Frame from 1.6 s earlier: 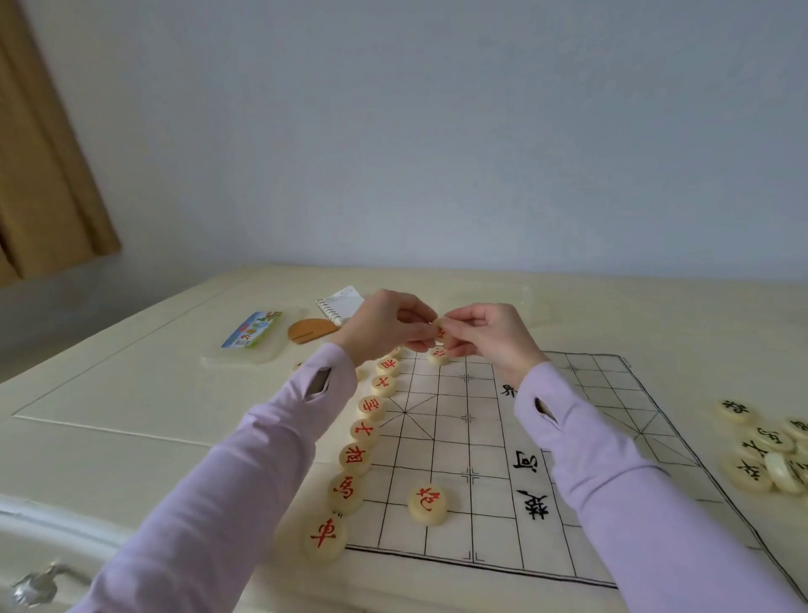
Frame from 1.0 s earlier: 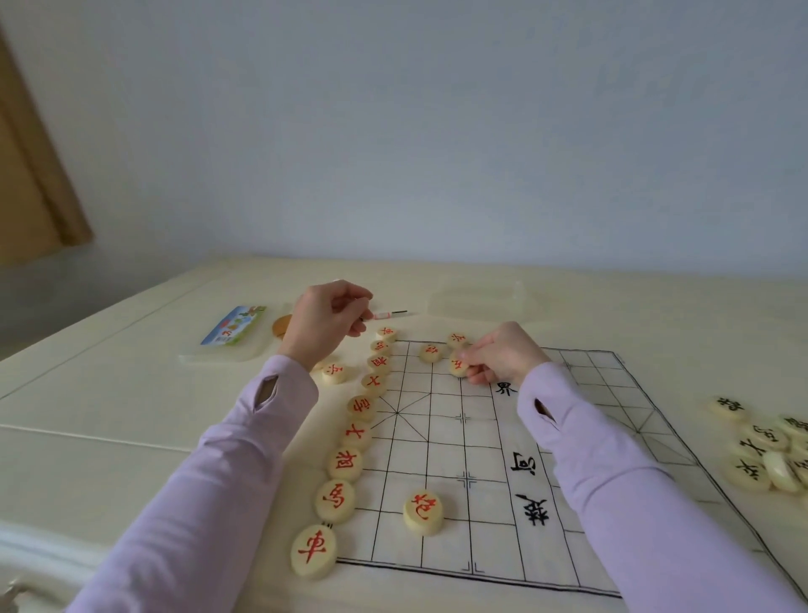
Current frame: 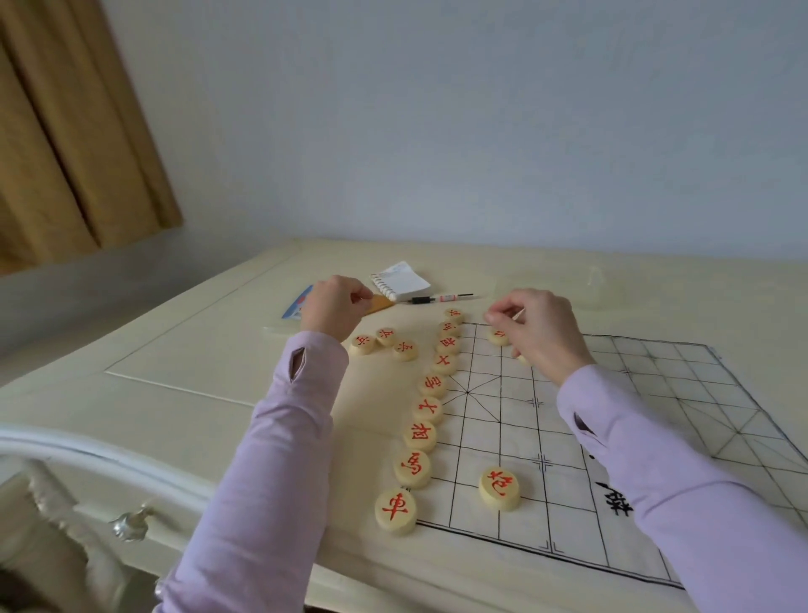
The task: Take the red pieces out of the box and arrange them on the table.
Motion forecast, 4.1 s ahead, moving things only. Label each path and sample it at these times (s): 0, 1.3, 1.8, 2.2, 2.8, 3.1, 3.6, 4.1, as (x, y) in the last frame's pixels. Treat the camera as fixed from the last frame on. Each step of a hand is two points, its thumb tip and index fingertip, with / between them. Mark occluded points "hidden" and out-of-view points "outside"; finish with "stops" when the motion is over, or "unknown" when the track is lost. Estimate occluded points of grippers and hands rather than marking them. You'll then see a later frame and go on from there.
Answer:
red soldier chess piece: (385, 336) (445, 302) (511, 317) (530, 385) (535, 396) (528, 396) stops
left hand: (367, 299)/(369, 294) (449, 319)/(451, 295) (446, 310)/(456, 291) (434, 300)/(442, 293) (426, 298)/(436, 295) (404, 285)/(413, 280) (361, 299)/(364, 298) (402, 339)/(395, 318)
right hand: (489, 314)/(489, 316) (473, 312)/(467, 314) (510, 312)/(505, 312) (528, 379)/(526, 382) (525, 387)/(532, 390) (499, 334)/(508, 337) (453, 330)/(453, 329) (452, 334)/(450, 332)

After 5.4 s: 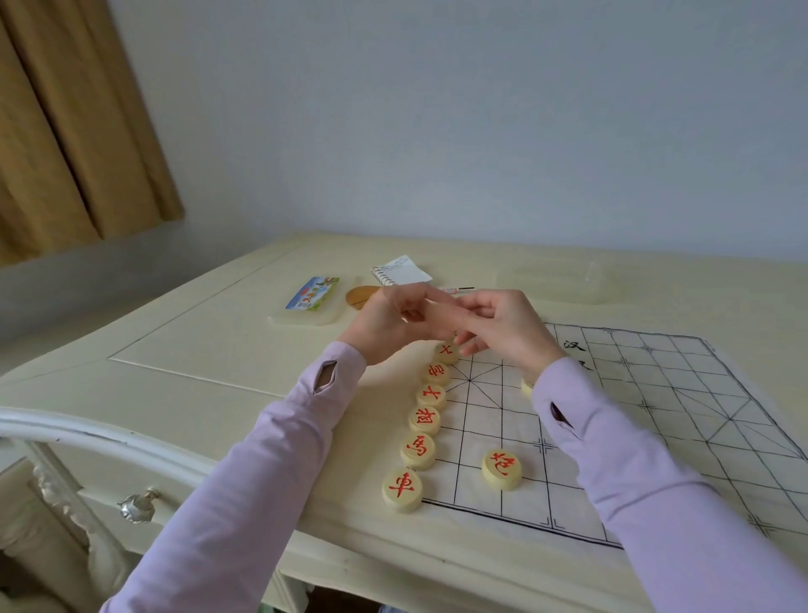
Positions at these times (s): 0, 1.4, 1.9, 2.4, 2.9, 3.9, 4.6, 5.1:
red soldier chess piece: (363, 334) (363, 334) (363, 334) (366, 331) (368, 327) (477, 337) (551, 507) (548, 509)
left hand: (447, 335)/(451, 306) (397, 294)/(401, 298) (337, 304)/(329, 299) (370, 319)/(352, 325) (380, 329)/(366, 318) (448, 308)/(448, 312) (428, 325)/(435, 328) (434, 323)/(442, 329)
right hand: (451, 313)/(447, 308) (530, 415)/(535, 408) (450, 321)/(453, 320) (459, 305)/(454, 318) (458, 309)/(452, 303) (478, 329)/(475, 322) (550, 502)/(545, 499) (548, 493)/(554, 491)

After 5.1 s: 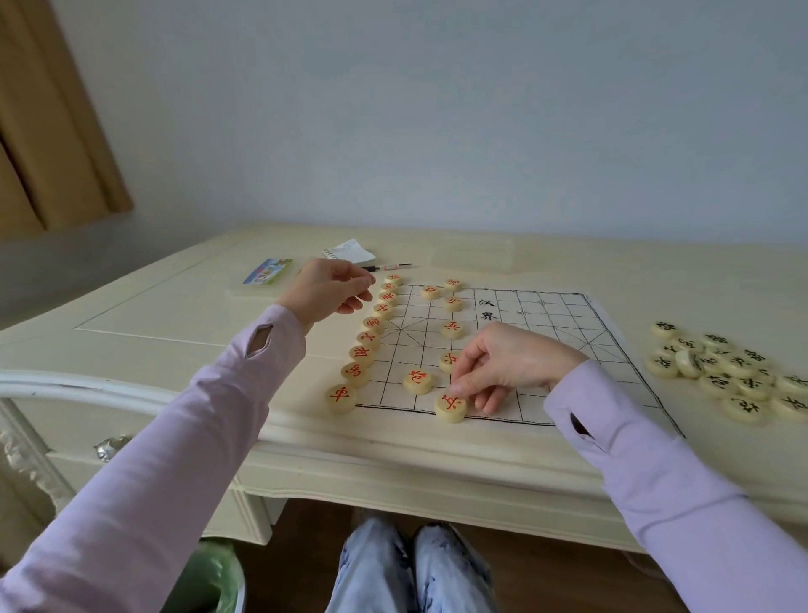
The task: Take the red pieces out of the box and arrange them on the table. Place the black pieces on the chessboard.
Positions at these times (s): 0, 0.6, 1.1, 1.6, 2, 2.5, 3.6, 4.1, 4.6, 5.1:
black soldier chess piece: (687, 363) (687, 363) (677, 350) (669, 339) stops
black general chess piece: (664, 329) (664, 329) (664, 329) (664, 329) (664, 329) (664, 329) (690, 313) (621, 318) (616, 339) (615, 340)
left hand: (367, 279)/(374, 284) (540, 286)/(539, 285) (670, 350)/(678, 326) (658, 339)/(680, 349) (660, 311)/(691, 332) (647, 302)/(657, 300) (691, 318)/(685, 308) (624, 311)/(619, 314) (620, 335)/(612, 338) (610, 292)/(612, 298)
right hand: (448, 391)/(452, 390) (604, 306)/(607, 304) (720, 349)/(716, 338) (773, 354)/(763, 350) (763, 349)/(765, 346) (780, 352)/(776, 342) (769, 360)/(774, 347) (699, 318)/(699, 301) (684, 326)/(672, 322) (691, 326)/(682, 321)

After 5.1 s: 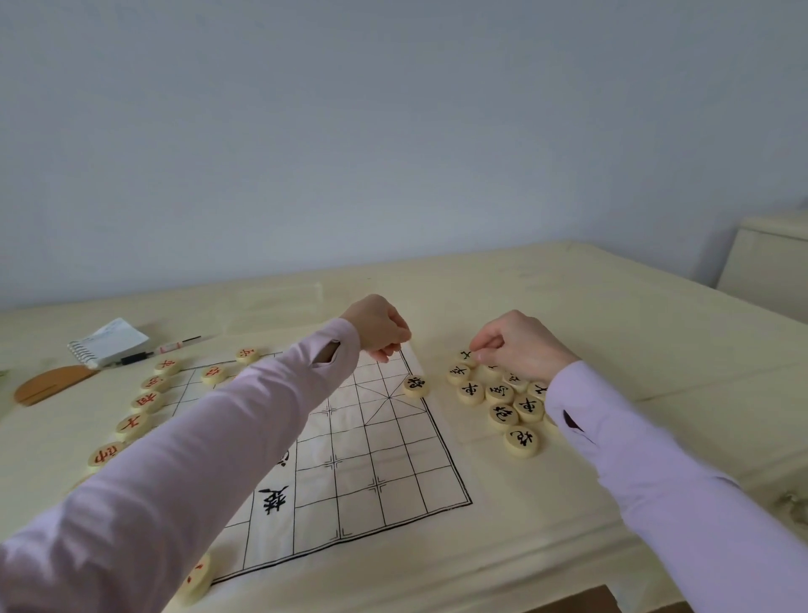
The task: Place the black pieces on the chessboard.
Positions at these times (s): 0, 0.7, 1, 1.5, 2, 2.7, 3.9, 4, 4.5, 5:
black advisor chess piece: (467, 356) (476, 352) (477, 350) (411, 353) (408, 368) stops
black advisor chess piece: (539, 389) (539, 389) (539, 389) (539, 389) (539, 389) (539, 389) (559, 379) (549, 363) (479, 350) (414, 399)
left hand: (402, 334)/(406, 339) (389, 332)/(390, 340) (392, 334)/(397, 340) (387, 332)/(389, 342) (386, 341)/(388, 350) (462, 345)/(464, 352) (494, 347)/(496, 348) (485, 342)/(487, 348) (484, 343)/(476, 351) (412, 395)/(409, 397)
right hand: (475, 354)/(469, 348) (477, 359)/(464, 341) (473, 367)/(475, 342) (406, 350)/(416, 350) (419, 344)/(424, 343) (553, 368)/(548, 363) (548, 388)/(553, 371) (540, 374)/(546, 358) (470, 360)/(470, 341) (452, 374)/(452, 358)

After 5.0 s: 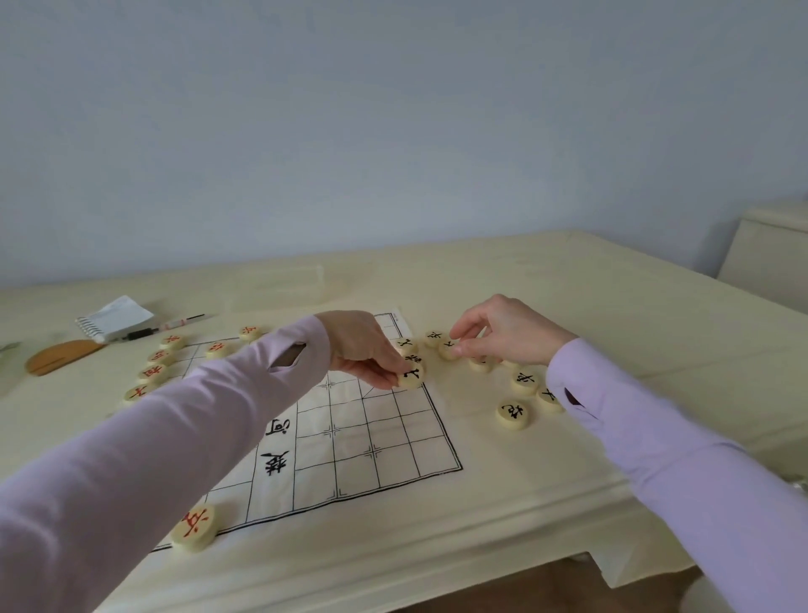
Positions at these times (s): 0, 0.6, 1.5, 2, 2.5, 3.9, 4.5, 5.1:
black advisor chess piece: (410, 374) (420, 387) stops
left hand: (408, 370)/(406, 373) (417, 377)/(407, 371) (478, 347)/(476, 322) (455, 328)/(471, 322) (434, 310)/(455, 314) (495, 315)/(483, 318) (427, 305)/(428, 308) (409, 304)/(412, 306)
right hand: (447, 351)/(448, 337) (474, 333)/(475, 326) (563, 357)/(562, 327) (564, 358)/(553, 329) (563, 357)/(550, 334) (528, 314)/(526, 306) (517, 339)/(495, 326) (505, 336)/(505, 326)

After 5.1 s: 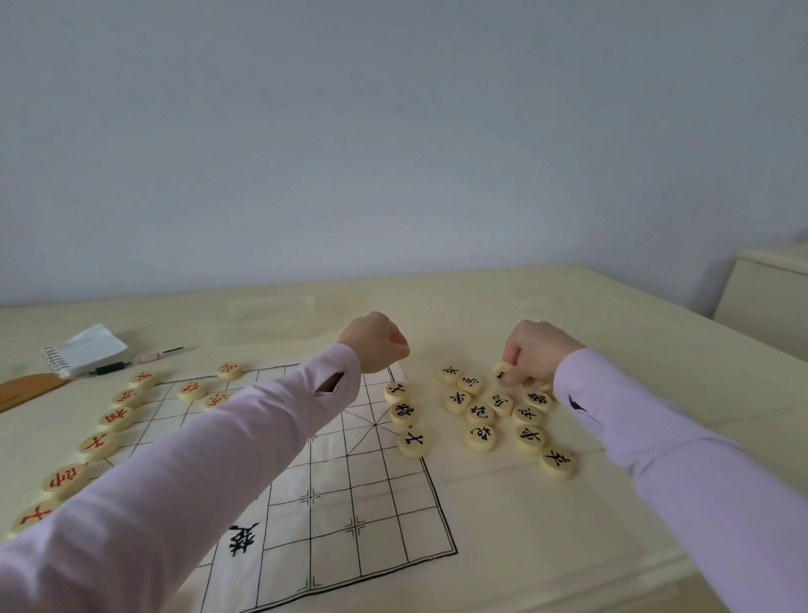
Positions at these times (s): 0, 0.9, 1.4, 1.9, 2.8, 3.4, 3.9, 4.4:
black elephant chess piece: (505, 373) (389, 360) (395, 375) (393, 376) hidden hidden hidden hidden
black elephant chess piece: (537, 399) (537, 399) (537, 399) (537, 399) (537, 399) (545, 400) (487, 383) (430, 433)
left hand: (402, 346)/(405, 347) (384, 355)/(383, 356) (383, 373)/(383, 370) (407, 345)/(412, 346) (434, 374)/(443, 379) (440, 380)/(449, 386) (453, 372)/(443, 384) (428, 426)/(424, 429)
right hand: (504, 383)/(504, 371) (427, 347)/(423, 349) (444, 352)/(441, 355) (490, 351)/(486, 355) (549, 393)/(522, 382) (540, 409)/(529, 386) (487, 377)/(485, 364) (442, 409)/(436, 412)

